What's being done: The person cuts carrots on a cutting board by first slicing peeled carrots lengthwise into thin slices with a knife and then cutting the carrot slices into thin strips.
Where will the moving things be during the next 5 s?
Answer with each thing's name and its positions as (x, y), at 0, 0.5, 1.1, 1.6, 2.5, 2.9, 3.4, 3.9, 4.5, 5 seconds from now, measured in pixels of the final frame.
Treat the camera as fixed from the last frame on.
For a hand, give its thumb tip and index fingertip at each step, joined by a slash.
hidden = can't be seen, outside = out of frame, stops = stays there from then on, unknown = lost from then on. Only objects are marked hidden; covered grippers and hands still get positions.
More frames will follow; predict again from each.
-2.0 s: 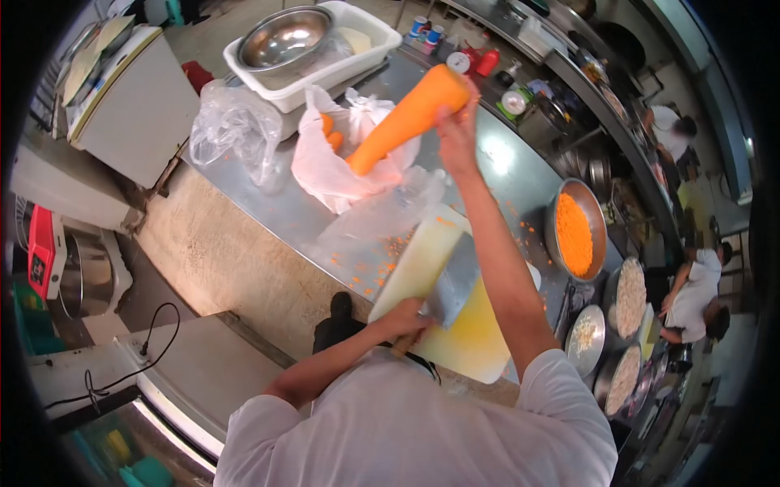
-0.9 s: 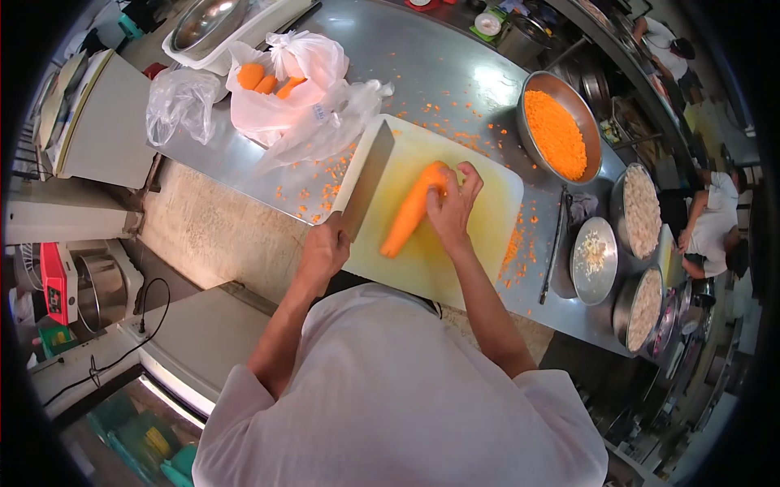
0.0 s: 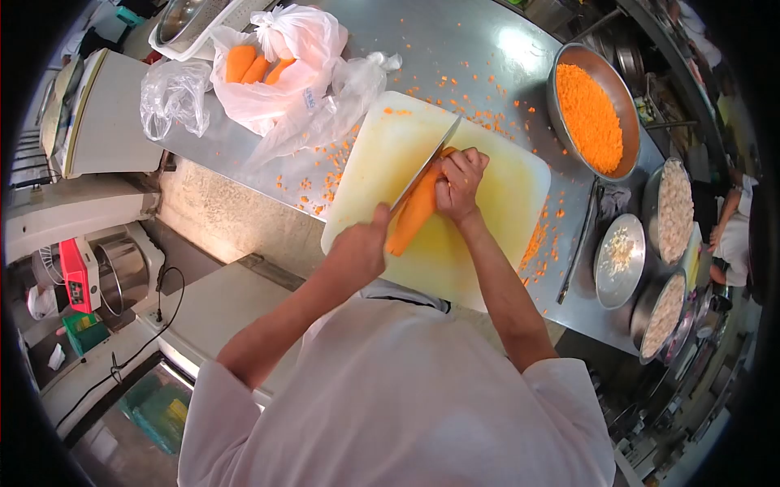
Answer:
steel cleaver: (425, 167) (441, 146) (447, 144) (436, 156) (435, 162) (427, 171) (426, 176) (400, 175) (404, 195) (426, 173)
left hand: (376, 240)/(380, 217) (392, 212)/(396, 189) (398, 203)/(402, 180) (382, 225)/(389, 201) (386, 223)/(390, 200) (359, 251)/(371, 224) (370, 242)/(378, 216) (362, 228)/(359, 211) (343, 267)/(354, 243) (369, 243)/(378, 218)
right hand: (443, 175)/(439, 165) (442, 175)/(439, 167) (444, 173)/(440, 161) (445, 171)/(442, 165) (447, 168)/(445, 161) (448, 170)/(445, 163) (448, 170)/(445, 161) (428, 162)/(454, 144) (433, 181)/(433, 172) (433, 181)/(434, 175)

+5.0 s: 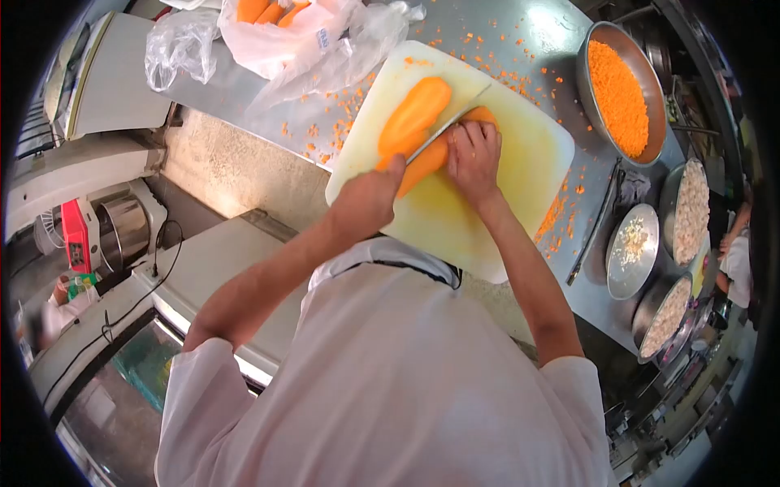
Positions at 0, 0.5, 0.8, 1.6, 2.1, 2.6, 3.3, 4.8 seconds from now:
steel cleaver: (445, 125) (441, 137) (444, 132) (431, 153) (451, 125) (447, 142) (435, 152) (468, 129)
large peeled carrot: (431, 155) (433, 155) (431, 154) (431, 154) (439, 145) (435, 149) (431, 145) (434, 134)
left hand: (377, 196)/(389, 170) (372, 216)/(384, 187) (372, 205)/(385, 178) (361, 238)/(375, 206) (397, 182)/(406, 154) (377, 224)/(387, 197) (379, 227)/(387, 200) (401, 201)/(411, 178)
right hand: (452, 136)/(453, 129) (451, 136)/(453, 127) (453, 137)/(455, 128) (458, 139)/(458, 128) (463, 138)/(464, 129) (464, 133)/(466, 125) (463, 135)/(464, 125) (471, 134)/(472, 125)

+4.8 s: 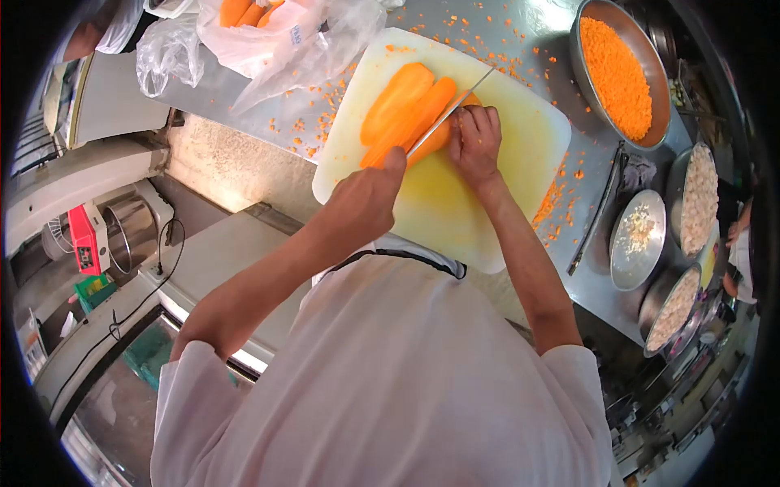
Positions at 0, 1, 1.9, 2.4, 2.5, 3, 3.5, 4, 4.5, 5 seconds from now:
steel cleaver: (447, 114) (450, 101) (438, 124) (430, 139) (436, 132) (438, 131) (453, 105) (463, 111) (460, 117) (472, 113)
left hand: (380, 192)/(389, 168) (395, 151)/(404, 129) (377, 195)/(387, 168) (368, 223)/(376, 193) (383, 214)/(392, 183) (377, 221)/(386, 188) (397, 181)/(403, 158) (413, 170)/(417, 150) (406, 193)/(412, 173) (403, 194)/(411, 170)
right hand: (456, 119)/(455, 109) (462, 119)/(460, 107) (462, 122)/(457, 110) (461, 120)/(458, 109) (462, 120)/(458, 110) (461, 119)/(459, 108) (467, 117)/(465, 110) (468, 117)/(468, 112) (469, 117)/(469, 113) (474, 117)/(475, 116)

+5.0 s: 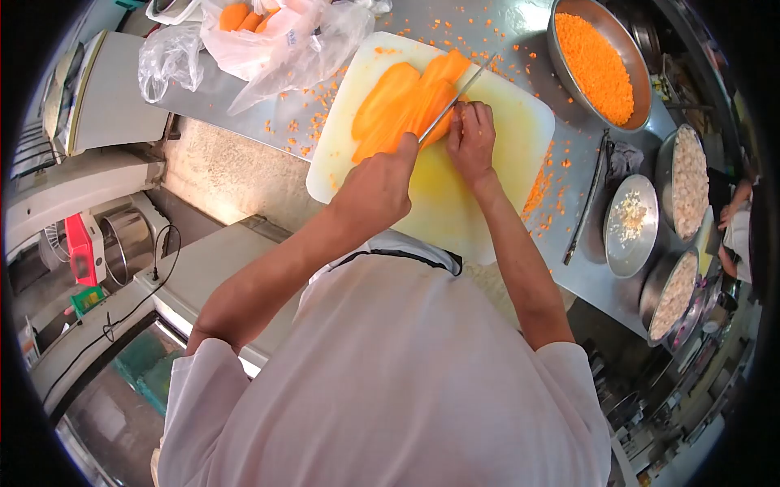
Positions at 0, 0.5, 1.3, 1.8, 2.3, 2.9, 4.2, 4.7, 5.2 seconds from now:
steel cleaver: (455, 100) (462, 90) (470, 94) (477, 88) (476, 94) (358, 77) (318, 173) (278, 128) (215, 139)
large peeled carrot: (408, 106) (409, 103) (409, 105) (410, 102) (410, 103) (410, 111) (399, 118) (399, 128) (400, 126)
pinkish-white plastic bag of carrots: (262, 34) (262, 34) (262, 34) (262, 34) (262, 34) (262, 34) (262, 34) (262, 34) (252, 16)
left hand: (393, 180)/(399, 156) (402, 164)/(408, 142) (407, 168)/(414, 145) (414, 156)/(421, 137) (423, 152)/(428, 130) (293, 157)/(294, 131) (248, 187)/(251, 180) (247, 194)/(241, 202) (216, 198)/(218, 203)
right hand: (458, 109)/(459, 108) (461, 109)/(462, 110) (464, 110)/(464, 110) (465, 112)/(465, 110) (470, 113)/(470, 110) (459, 100)/(467, 73) (404, 105)/(411, 72) (375, 80)/(374, 44) (261, 71)/(246, 61)

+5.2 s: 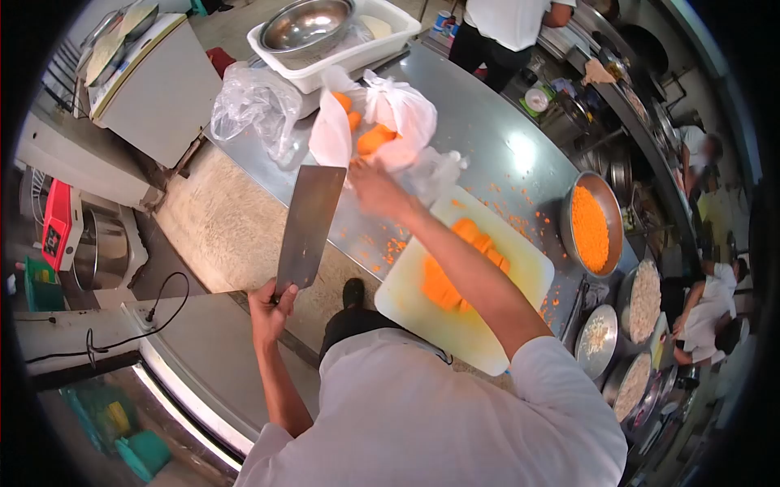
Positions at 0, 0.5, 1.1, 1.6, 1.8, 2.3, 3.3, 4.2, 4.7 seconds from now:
steel cleaver: (310, 228) (260, 205) (268, 198) (284, 197) (278, 200) (322, 201) (495, 285) (503, 310) (507, 298)
peeled carrot: (375, 139) (375, 139) (374, 123) (363, 147) (366, 148) (538, 231) (493, 315) (480, 320) (481, 319)
left hand: (295, 284)/(293, 288) (259, 260)/(257, 266) (265, 253)/(264, 258) (282, 254)/(280, 257) (281, 256)/(280, 261) (310, 259)/(307, 262) (456, 322)/(449, 320) (447, 354)/(458, 336) (453, 344)/(463, 327)
right hand: (363, 181)/(351, 165) (390, 123)/(385, 118) (403, 122)/(401, 103) (376, 150)/(372, 132) (376, 162)/(384, 141) (536, 227)/(542, 221) (510, 309)/(532, 300) (512, 302)/(514, 298) (512, 303)/(515, 298)

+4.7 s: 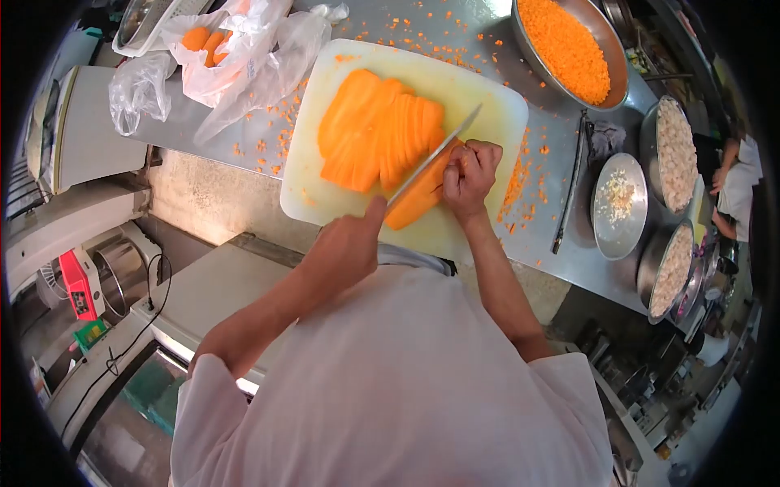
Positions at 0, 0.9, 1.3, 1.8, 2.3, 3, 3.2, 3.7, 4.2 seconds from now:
steel cleaver: (433, 156) (433, 164) (424, 171) (417, 169) (428, 160) (438, 158) (431, 164) (429, 171) (434, 164)
peeled carrot: (423, 191) (421, 194) (429, 188) (438, 180) (426, 180) stops
left hand: (364, 239)/(371, 212) (366, 230)/(374, 211) (365, 231)/(371, 210) (358, 224)/(364, 204) (347, 238)/(363, 209) (357, 238)/(371, 212) (358, 240)/(369, 219) (352, 249)/(368, 218) (368, 231)/(380, 208)
right hand: (456, 160)/(454, 153) (455, 160)/(453, 153) (463, 158)/(470, 149) (463, 157)/(484, 147) (464, 158)/(463, 144) stops

